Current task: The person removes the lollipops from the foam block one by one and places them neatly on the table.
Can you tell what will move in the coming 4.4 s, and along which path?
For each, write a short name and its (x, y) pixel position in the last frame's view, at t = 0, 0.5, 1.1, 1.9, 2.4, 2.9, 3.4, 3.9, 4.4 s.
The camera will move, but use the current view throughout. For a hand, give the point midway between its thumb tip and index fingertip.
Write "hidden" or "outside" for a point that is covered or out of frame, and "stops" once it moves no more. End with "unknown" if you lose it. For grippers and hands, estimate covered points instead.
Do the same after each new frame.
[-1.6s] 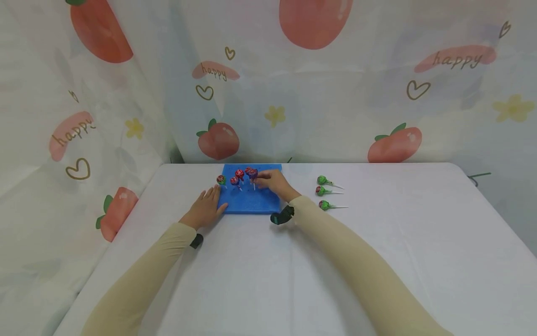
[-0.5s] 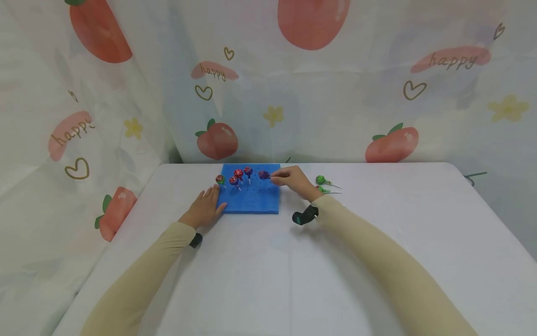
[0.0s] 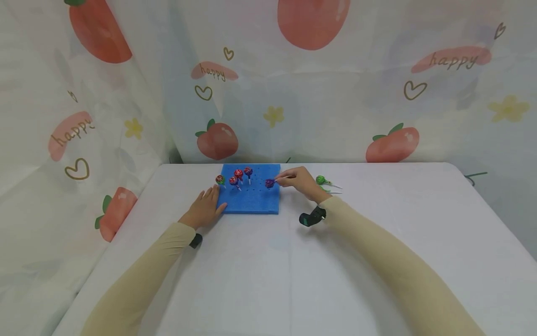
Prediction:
purple lollipop: (269, 183) (277, 184) (295, 195) (318, 207) (327, 215) (325, 219) stops
right hand: (286, 180) (295, 180) (312, 191) (335, 203) (345, 210) (342, 214) (343, 215) (351, 216) (350, 220)

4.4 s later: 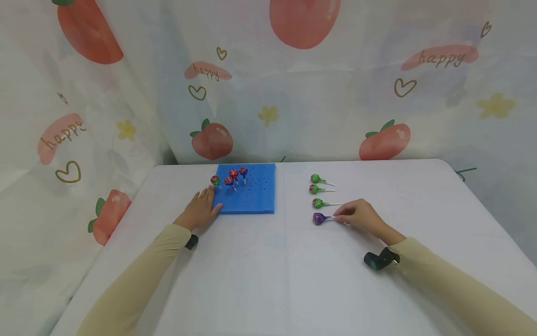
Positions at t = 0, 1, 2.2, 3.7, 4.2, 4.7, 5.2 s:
right hand: (345, 217) (350, 216) (348, 218) (346, 203) (321, 186) (293, 177) (272, 174)

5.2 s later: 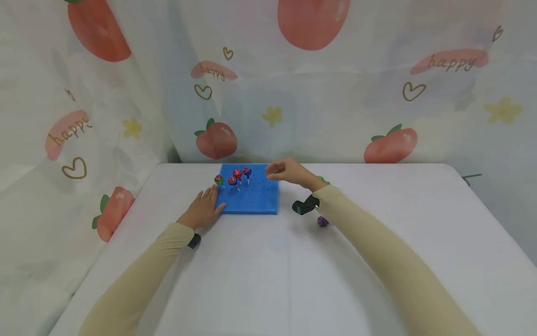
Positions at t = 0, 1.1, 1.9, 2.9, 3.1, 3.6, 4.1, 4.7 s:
purple lollipop: (247, 172) (247, 172) (247, 173) (260, 157) (263, 156) (278, 164) (302, 163) (328, 167)
right hand: (276, 175) (258, 174) (256, 177) (273, 163) (278, 161) (295, 160) (318, 160) (344, 164)

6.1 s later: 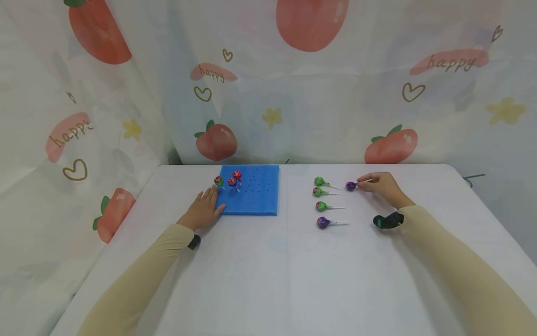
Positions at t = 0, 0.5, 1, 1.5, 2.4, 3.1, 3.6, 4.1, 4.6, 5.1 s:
right hand: (366, 183) (373, 184) (382, 184) (386, 185) (377, 171) (327, 160) (289, 166) (267, 172) (256, 176) (250, 178)

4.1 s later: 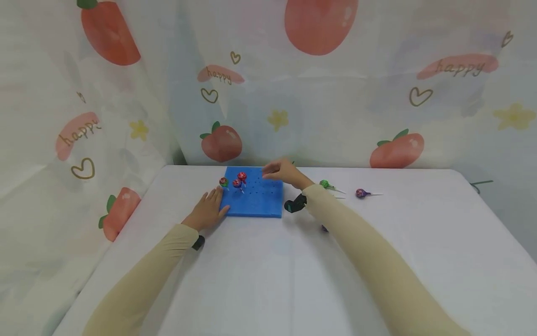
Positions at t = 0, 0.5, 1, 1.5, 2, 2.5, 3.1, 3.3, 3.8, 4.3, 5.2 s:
red lollipop: (242, 175) (242, 175) (242, 175) (242, 176) (241, 176) (242, 173) (252, 166) (256, 165) (273, 162) (289, 161) (315, 166)
right hand: (273, 174) (261, 178) (254, 180) (253, 181) (252, 180) (252, 177) (263, 173) (269, 172) (286, 168) (302, 167) (330, 171)

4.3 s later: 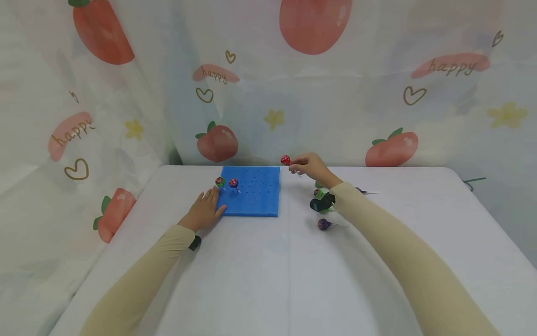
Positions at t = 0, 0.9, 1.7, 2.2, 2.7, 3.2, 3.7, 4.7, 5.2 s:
red lollipop: (285, 161) (311, 165) (340, 174) (354, 184) (360, 195) (359, 199) stops
right hand: (298, 166) (326, 170) (356, 177) (369, 184) (374, 193) (373, 198) (374, 199) (393, 196) (390, 191)

